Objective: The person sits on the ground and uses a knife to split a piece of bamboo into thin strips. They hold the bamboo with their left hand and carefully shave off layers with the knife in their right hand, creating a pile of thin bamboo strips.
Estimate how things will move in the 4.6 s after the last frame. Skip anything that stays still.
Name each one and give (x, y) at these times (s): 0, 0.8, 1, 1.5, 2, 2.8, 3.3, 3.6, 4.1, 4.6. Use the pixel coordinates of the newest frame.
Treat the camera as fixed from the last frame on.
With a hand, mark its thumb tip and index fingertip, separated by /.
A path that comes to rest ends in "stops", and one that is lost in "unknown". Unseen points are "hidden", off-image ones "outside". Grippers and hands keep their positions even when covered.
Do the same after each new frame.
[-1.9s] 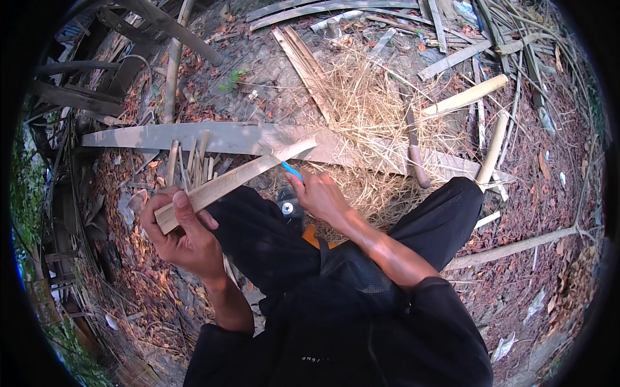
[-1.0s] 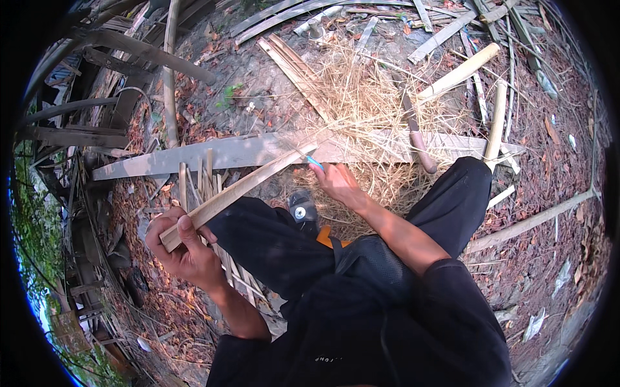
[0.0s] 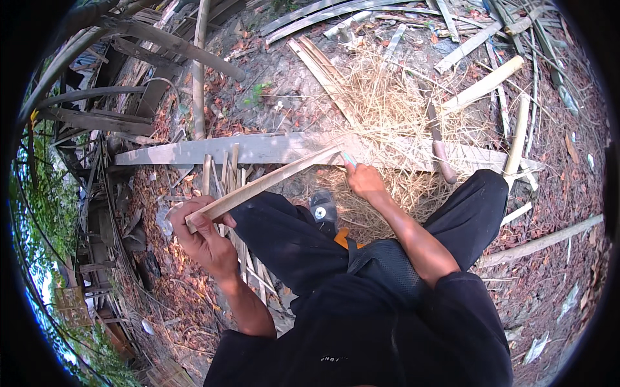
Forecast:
long flat bamboo strip: (263, 183) (274, 175) (270, 173) (270, 167) (284, 158) (281, 168) (272, 166) (270, 166) (265, 173) (270, 170)
blue-handled knife: (345, 157) (326, 175) (277, 192) (269, 195) (306, 164) (353, 164) (351, 163) (353, 164) (311, 156) (302, 166)
left hand: (195, 212)/(201, 207) (223, 186)/(230, 189) (223, 183)/(229, 184) (220, 169)/(231, 176) (210, 165)/(226, 175) (190, 193)/(207, 192) (171, 190)/(189, 191) (171, 190)/(188, 192) (178, 202)/(195, 202) (183, 197)/(201, 197)
right hand: (344, 166)/(353, 169) (330, 200)/(343, 203) (297, 223)/(316, 222) (287, 228)/(305, 231) (315, 189)/(330, 200) (355, 175)/(357, 178) (352, 176)/(350, 164) (350, 177)/(357, 171) (316, 172)/(321, 180) (310, 181)/(321, 179)

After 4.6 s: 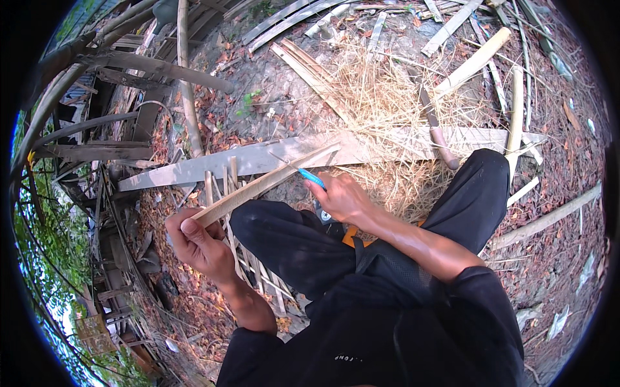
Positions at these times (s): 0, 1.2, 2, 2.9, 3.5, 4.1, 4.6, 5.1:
long flat bamboo strip: (263, 183) (276, 185) (265, 179) (260, 181) (264, 177) (267, 176) (260, 183) (264, 177)
blue-handled knife: (300, 171) (356, 165) (333, 161) (320, 165) (343, 157) (354, 156) (340, 155) (336, 167)
left hand: (180, 221)/(199, 217) (193, 228)/(206, 220) (177, 210)/(197, 218) (174, 207)/(195, 219) (172, 210)/(189, 218) (172, 205)/(188, 215) (180, 205)/(197, 221) (192, 186)/(209, 192)
right hand: (310, 185)/(321, 182) (360, 172)/(368, 170) (342, 170)/(352, 179) (325, 175)/(337, 182) (342, 172)/(351, 168) (355, 163)/(364, 169) (337, 156)/(348, 168) (342, 179)/(352, 188)

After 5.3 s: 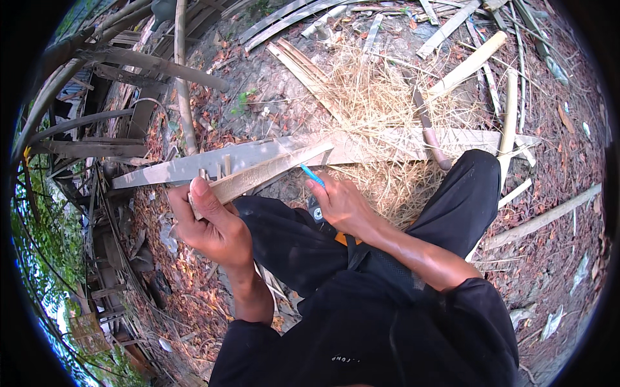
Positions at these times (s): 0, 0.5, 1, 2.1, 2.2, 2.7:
long flat bamboo strip: (263, 171) (262, 173) (248, 175) (260, 171) (264, 166) (264, 162)
blue-handled knife: (303, 167) (304, 169) (313, 153) (299, 162) (299, 168) (315, 159)
left hand: (193, 181)/(208, 190) (187, 182)/(204, 194) (175, 184)/(190, 193) (190, 174)/(208, 194) (188, 171)/(206, 189) (173, 174)/(195, 176)
right hand: (312, 182)/(323, 189) (309, 184)/(320, 192) (316, 166)/(326, 178) (311, 185)/(323, 194) (310, 185)/(323, 192) (321, 173)/(330, 174)

